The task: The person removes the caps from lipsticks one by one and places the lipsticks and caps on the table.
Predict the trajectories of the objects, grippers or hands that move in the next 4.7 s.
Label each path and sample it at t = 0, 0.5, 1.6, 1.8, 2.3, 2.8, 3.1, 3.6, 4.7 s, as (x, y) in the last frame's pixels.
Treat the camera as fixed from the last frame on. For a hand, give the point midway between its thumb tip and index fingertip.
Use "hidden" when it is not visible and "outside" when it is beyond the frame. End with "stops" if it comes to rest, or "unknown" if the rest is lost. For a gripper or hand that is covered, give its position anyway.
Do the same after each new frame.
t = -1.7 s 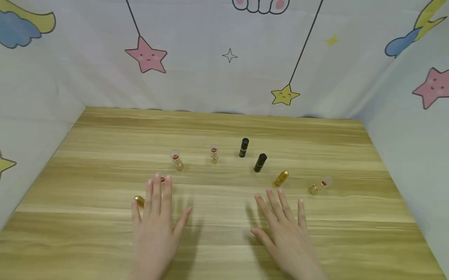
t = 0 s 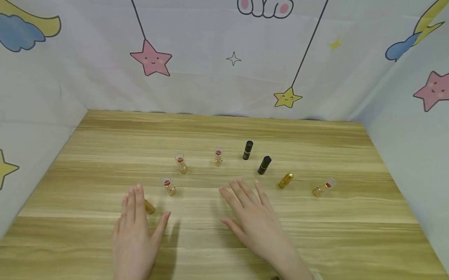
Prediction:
gold lipstick tube: (152, 210) (152, 210) (152, 210) hidden hidden hidden hidden hidden (167, 207)
gold lipstick cap: (147, 205) (147, 205) (147, 205) (147, 205) (141, 203) hidden hidden hidden (183, 198)
left hand: (153, 198) (146, 196) (152, 198) (151, 198) (147, 204) (143, 211) (144, 210) (151, 210) (170, 206)
right hand: (218, 202) (193, 199) (151, 192) (147, 194) (137, 198) (140, 205) (141, 205) (144, 203) (178, 196)

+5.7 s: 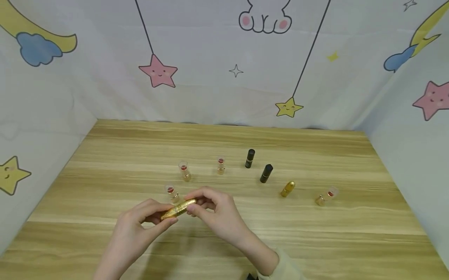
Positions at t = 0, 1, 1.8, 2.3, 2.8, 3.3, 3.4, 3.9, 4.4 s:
gold lipstick tube: (170, 215) (166, 215) (165, 211) (163, 209) (160, 207) (162, 207) (162, 207) (162, 207) (162, 211)
gold lipstick cap: (187, 205) (191, 202) (198, 196) (195, 194) (190, 196) (186, 201) (186, 203) (185, 207) hidden
left hand: (175, 215) (170, 217) (164, 215) (161, 211) (163, 208) (166, 209) (165, 209) (165, 210) (164, 213)
right hand: (182, 203) (187, 200) (194, 194) (189, 192) (184, 195) (180, 199) (180, 200) (180, 204) (181, 209)

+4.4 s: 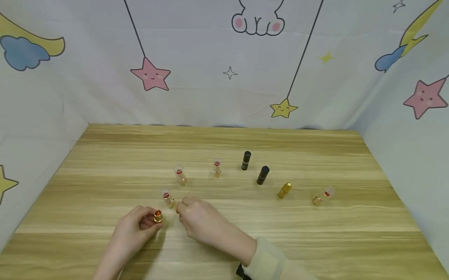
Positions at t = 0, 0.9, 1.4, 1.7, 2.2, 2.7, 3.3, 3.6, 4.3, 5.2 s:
left hand: (159, 219) (161, 222) (160, 223) (160, 223) (162, 218) (166, 214) (162, 208) (157, 199) (159, 192) (168, 194)
right hand: (177, 214) (176, 217) (177, 218) (176, 218) (176, 218) (172, 212) (175, 209) (177, 203) (170, 191) (165, 193)

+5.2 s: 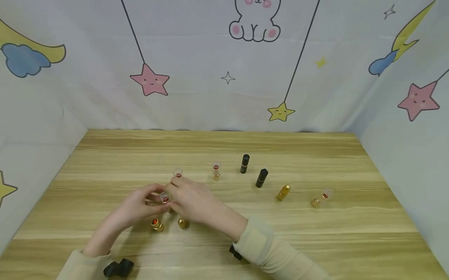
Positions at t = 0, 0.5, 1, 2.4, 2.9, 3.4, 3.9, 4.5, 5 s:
rose-gold tube of red lipstick: (167, 204) (166, 204) (165, 204) (169, 195) stops
clear plastic lipstick cap: (165, 198) (164, 198) (165, 198) (179, 188) (182, 190) (182, 190) (184, 189) (186, 189) (188, 187)
left hand: (168, 197) (169, 203) (169, 206) (167, 195) (169, 196) (171, 197) (170, 198) stops
right hand: (165, 197) (162, 196) (162, 197) (174, 188) (177, 188) (180, 188) (181, 188) (182, 187) (187, 186)

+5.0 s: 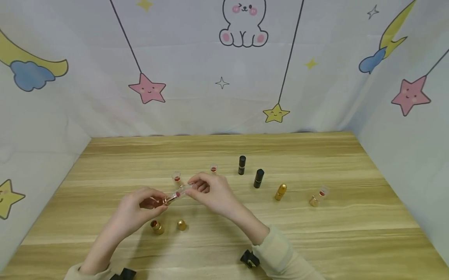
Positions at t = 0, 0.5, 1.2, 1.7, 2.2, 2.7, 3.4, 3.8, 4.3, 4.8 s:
clear plastic lipstick cap: (185, 189) (187, 189) (190, 189) (192, 191) (190, 194) (189, 197) (189, 200) stops
right hand: (184, 188) (188, 186) (191, 187) (188, 190) (185, 193) (182, 195) (182, 196) (182, 198) stops

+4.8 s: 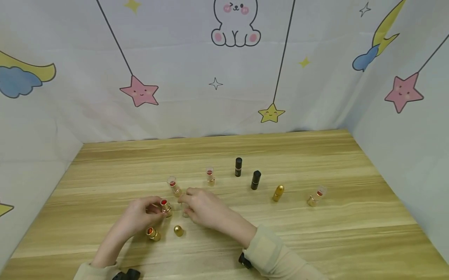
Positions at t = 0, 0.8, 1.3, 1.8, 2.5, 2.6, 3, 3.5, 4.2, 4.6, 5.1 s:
left hand: (165, 210) (165, 211) (165, 211) (165, 210) (159, 210) (158, 209) (155, 204) (159, 197) (162, 191) (166, 191) (170, 190)
right hand: (178, 204) (177, 207) (177, 208) (175, 207) (173, 199) (173, 198) (173, 195) (172, 187) (168, 185) (167, 184) (163, 182)

